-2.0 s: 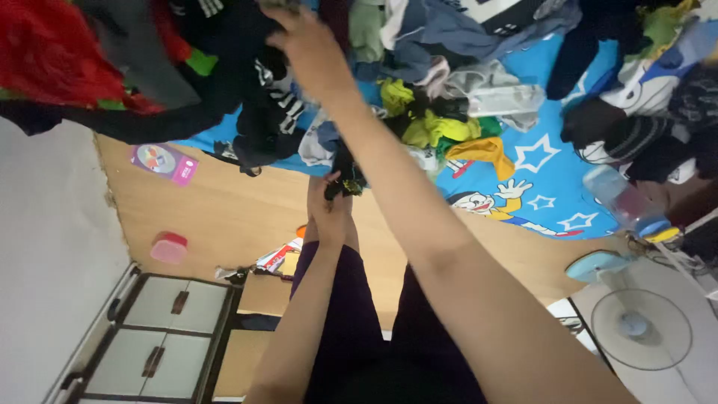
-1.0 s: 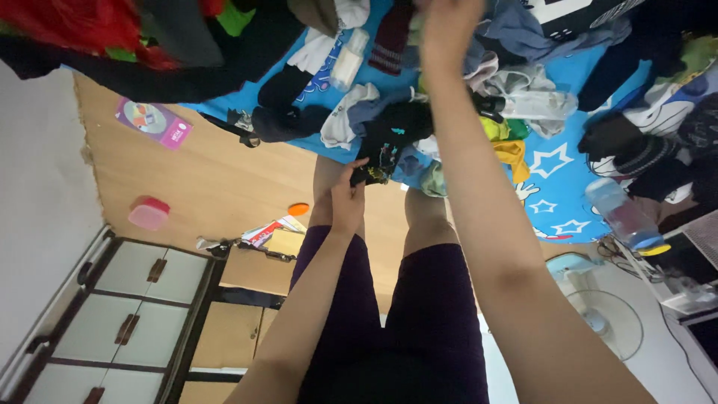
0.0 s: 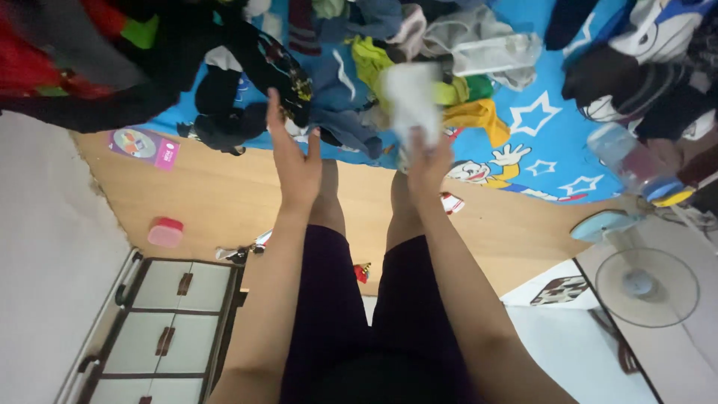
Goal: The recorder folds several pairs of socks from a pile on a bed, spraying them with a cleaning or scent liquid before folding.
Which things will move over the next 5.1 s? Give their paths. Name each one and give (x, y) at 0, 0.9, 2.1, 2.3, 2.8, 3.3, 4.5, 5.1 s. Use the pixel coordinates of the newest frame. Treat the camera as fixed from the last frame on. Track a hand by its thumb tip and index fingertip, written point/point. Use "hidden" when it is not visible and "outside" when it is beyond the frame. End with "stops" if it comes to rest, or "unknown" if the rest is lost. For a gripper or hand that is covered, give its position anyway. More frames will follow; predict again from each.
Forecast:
light gray NB ankle sock: (412, 103) (398, 180) (331, 66) (330, 69) (330, 69) (330, 69) (385, 100) (368, 144)
light gray NB ankle sock: hidden hidden hidden (375, 121) (421, 144) (396, 143) (416, 91) (416, 91)
slate blue sock: (346, 129) (346, 129) (346, 129) (345, 133) (356, 95) (351, 64) stops
left hand: (316, 130)/(275, 91) (377, 193)/(385, 183) (323, 123)/(329, 83) (351, 153)/(357, 130) (424, 139)/(418, 105) (400, 147)/(401, 123) (346, 104)/(339, 90) (352, 123)/(342, 86)
right hand: (420, 137)/(425, 129) (417, 191)/(430, 187) (393, 131)/(391, 111) (401, 125)/(402, 112) (464, 180)/(463, 178) (426, 159)/(429, 149) (380, 139)/(386, 126) (378, 164)/(378, 151)

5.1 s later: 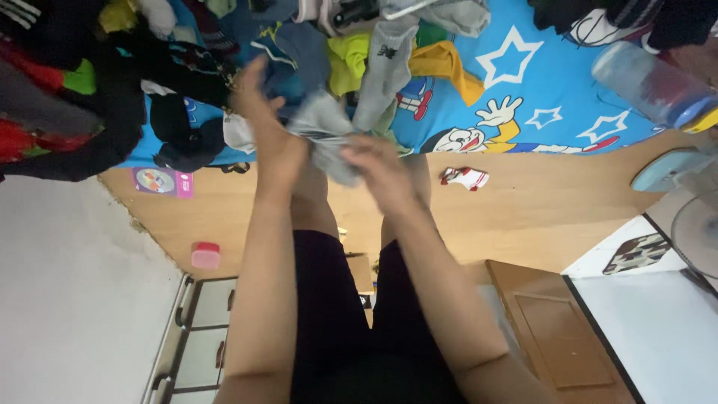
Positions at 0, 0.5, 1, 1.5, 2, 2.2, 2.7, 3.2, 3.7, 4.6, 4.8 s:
light gray NB ankle sock: (328, 135) (366, 138) (444, 129) hidden hidden hidden outside (127, 196) hidden hidden hidden
light gray NB ankle sock: (384, 70) (384, 70) (384, 70) (384, 70) (384, 70) (384, 70) (384, 70) (365, 65) outside hidden outside
left hand: (310, 117)/(288, 81) (316, 123)/(365, 111) (325, 134)/(316, 151) unknown
right hand: (354, 151)/(352, 136) (366, 106)/(357, 104) (626, 67)/(585, 73) unknown

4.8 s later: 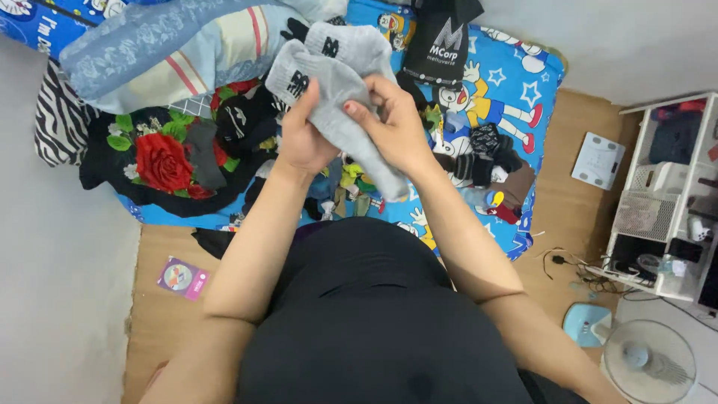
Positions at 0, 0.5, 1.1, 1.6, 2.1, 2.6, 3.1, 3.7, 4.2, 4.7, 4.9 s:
light gray NB ankle sock: (357, 52) (357, 48) (366, 79) (298, 70) (283, 105) (287, 106) (334, 78) (349, 63) (370, 62) stops
light gray NB ankle sock: (337, 112) (332, 111) (299, 134) (248, 131) (228, 181) (232, 186) (286, 129) (290, 86) (323, 87) (315, 76) (321, 75)
clear spray bottle with black nozzle: (369, 139) (369, 139) (369, 139) (369, 139) (367, 148) (374, 149) (374, 157) (396, 177) (364, 168) (369, 191) (358, 179)
left hand: (305, 81)/(342, 74) (257, 90)/(331, 67) (300, 91)/(321, 75) (250, 95)/(287, 80) (246, 100)/(284, 98) (250, 97)/(288, 93) (279, 53)/(333, 60) (283, 33)/(344, 34) (337, 60)/(340, 51) (363, 88)/(361, 48) (364, 86)/(363, 49)
right hand: (346, 106)/(350, 100) (348, 100)/(337, 79) (317, 122)/(307, 85) (385, 90)/(387, 87) (354, 152)/(348, 143) (362, 133)/(370, 116) (341, 121)/(361, 116) (364, 145)/(377, 139) (324, 140)/(335, 135) (324, 176)/(332, 162) (317, 155)/(326, 147)

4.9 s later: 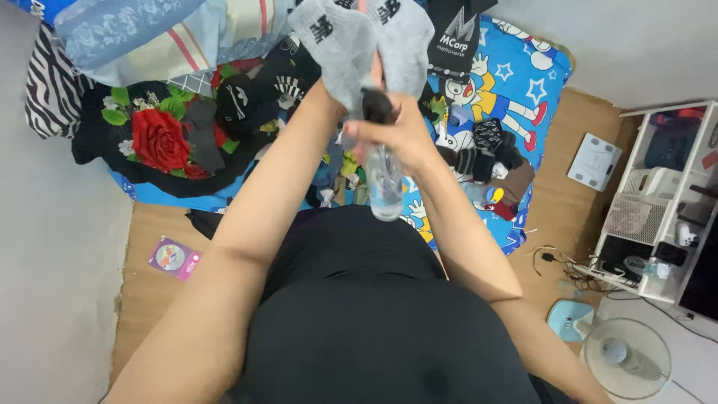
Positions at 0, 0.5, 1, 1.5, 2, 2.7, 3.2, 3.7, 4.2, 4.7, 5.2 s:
light gray NB ankle sock: (404, 39) (394, 41) (398, 38) (401, 51) (362, 53) (387, 64) (416, 45) (440, 94) (465, 74) (451, 88) (441, 105)
light gray NB ankle sock: (340, 50) (325, 49) (327, 45) (339, 72) (318, 70) (346, 78) (500, 62) (542, 75) (500, 64) (470, 81) (455, 97)
clear spray bottle with black nozzle: (383, 163) (400, 174) (399, 174) (420, 151) (394, 150) (411, 148) stops
left hand: (396, 61)/(400, 19) (388, 55)/(385, 13) (395, 58)/(399, 22) (359, 21)/(404, 30) (326, 25)/(363, 34) (359, 56)/(382, 70) (415, 50)/(435, 34) (453, 93)/(469, 56) (499, 73)/(485, 40) (476, 67)/(472, 44) (450, 58)/outside
right hand: (350, 131)/(359, 123) (369, 149)/(375, 134) (371, 150)/(374, 139) (409, 100)/(415, 90) (384, 127)/(400, 123) (370, 71)/(388, 50) (503, 73)/(514, 28) (545, 89)/(564, 51) (491, 91)/(496, 69) (483, 90)/(482, 75) (464, 109)/(461, 95)

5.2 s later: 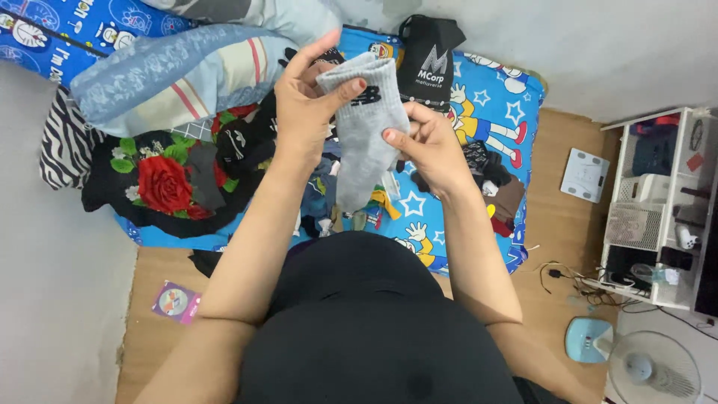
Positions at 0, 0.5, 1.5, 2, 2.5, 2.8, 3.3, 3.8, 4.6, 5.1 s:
light gray NB ankle sock: (366, 129) (354, 73) (329, 120) (332, 135) (323, 132) (340, 119) (336, 112) (369, 97) (372, 89) (363, 75)
light gray NB ankle sock: (377, 121) (365, 67) (349, 121) (344, 136) (331, 133) (345, 121) (342, 115) (373, 101) (372, 92) (363, 79)
left hand: (363, 88)/(340, 35) (358, 103)/(365, 80) (292, 69)/(337, 71) (307, 91)/(352, 102) (316, 102)/(341, 93) (317, 104)/(344, 99) (352, 154)/(358, 106) (345, 124)/(361, 88) (352, 121)/(358, 80) (370, 115)/(357, 57)
right hand: (387, 131)/(385, 120) (368, 106)/(370, 84) (374, 187)/(350, 167) (354, 213)/(362, 199) (358, 200)/(339, 184) (350, 157)/(365, 145) (368, 164)/(371, 139) (365, 130)/(379, 119) (370, 141)/(369, 106) (372, 103)/(386, 84)

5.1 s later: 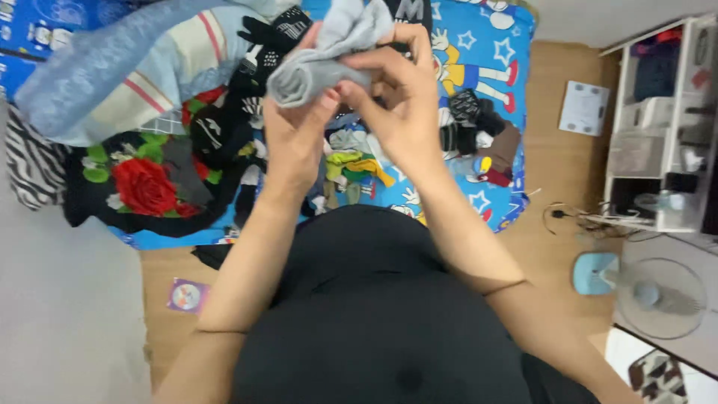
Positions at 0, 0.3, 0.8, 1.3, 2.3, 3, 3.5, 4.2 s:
light gray NB ankle sock: (328, 58) (328, 83) (327, 92) (349, 86) (353, 107) (385, 90) (485, 113) (508, 142)
light gray NB ankle sock: (328, 63) (328, 85) (327, 92) (349, 86) (353, 107) (386, 97) (484, 114) (508, 142)
left hand: (339, 104)/(319, 38) (336, 107)/(326, 57) (343, 102)/(327, 54) (276, 69)/(335, 60) (316, 113)/(300, 120) (365, 95)/(367, 50) (479, 137)/(475, 71) (456, 159)/(443, 139)
right hand: (343, 88)/(355, 64) (327, 118)/(383, 63) (338, 129)/(380, 99) (364, 115)/(388, 88) (365, 116)/(393, 104) (402, 139)/(408, 80) (477, 146)/(502, 123) (508, 148)/(523, 137)

